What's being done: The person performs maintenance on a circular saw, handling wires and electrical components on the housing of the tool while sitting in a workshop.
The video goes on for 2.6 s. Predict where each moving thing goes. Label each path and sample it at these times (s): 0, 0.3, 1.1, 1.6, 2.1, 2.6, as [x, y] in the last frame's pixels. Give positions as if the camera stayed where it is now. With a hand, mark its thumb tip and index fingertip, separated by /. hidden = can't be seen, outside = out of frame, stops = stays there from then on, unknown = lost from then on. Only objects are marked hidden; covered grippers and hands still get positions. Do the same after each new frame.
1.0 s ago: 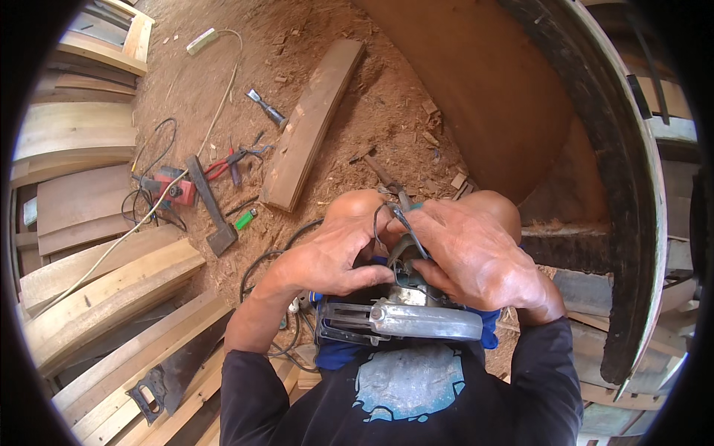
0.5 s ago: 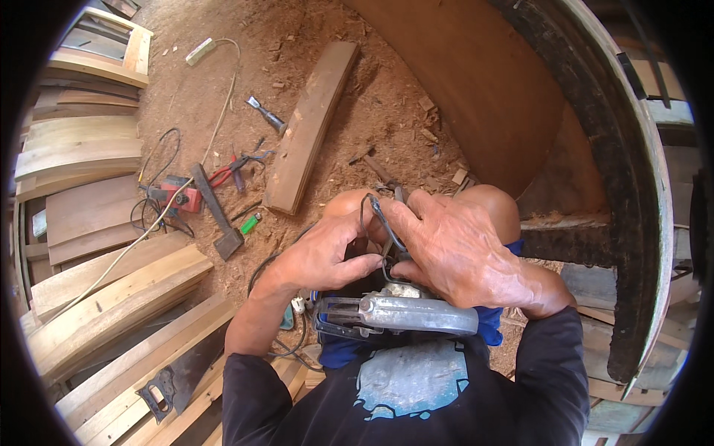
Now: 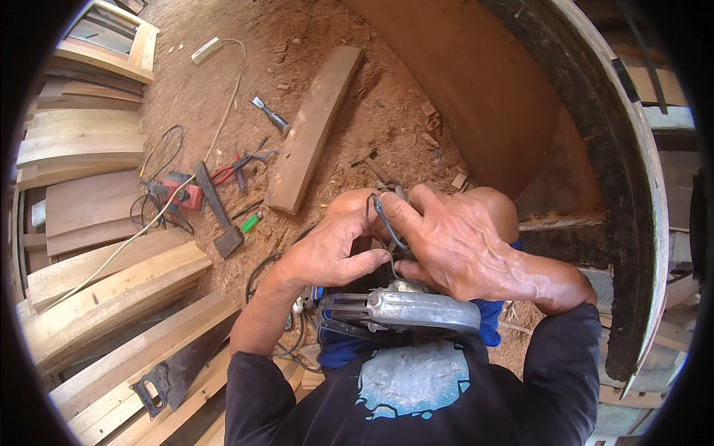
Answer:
teal and silver circular saw with attached cord: [404, 281] [404, 280] [388, 295] [370, 320] [359, 363] [349, 356]
left hand: [384, 259]/[397, 231] [379, 266]/[389, 236] [360, 293]/[356, 264] [337, 311]/[337, 293] [324, 370]/[318, 351] [325, 362]/[308, 342]
right hand: [408, 261]/[392, 202] [415, 271]/[392, 198] [420, 305]/[406, 268] [383, 340]/[368, 299] [343, 338]/[324, 328] [330, 333]/[328, 325]

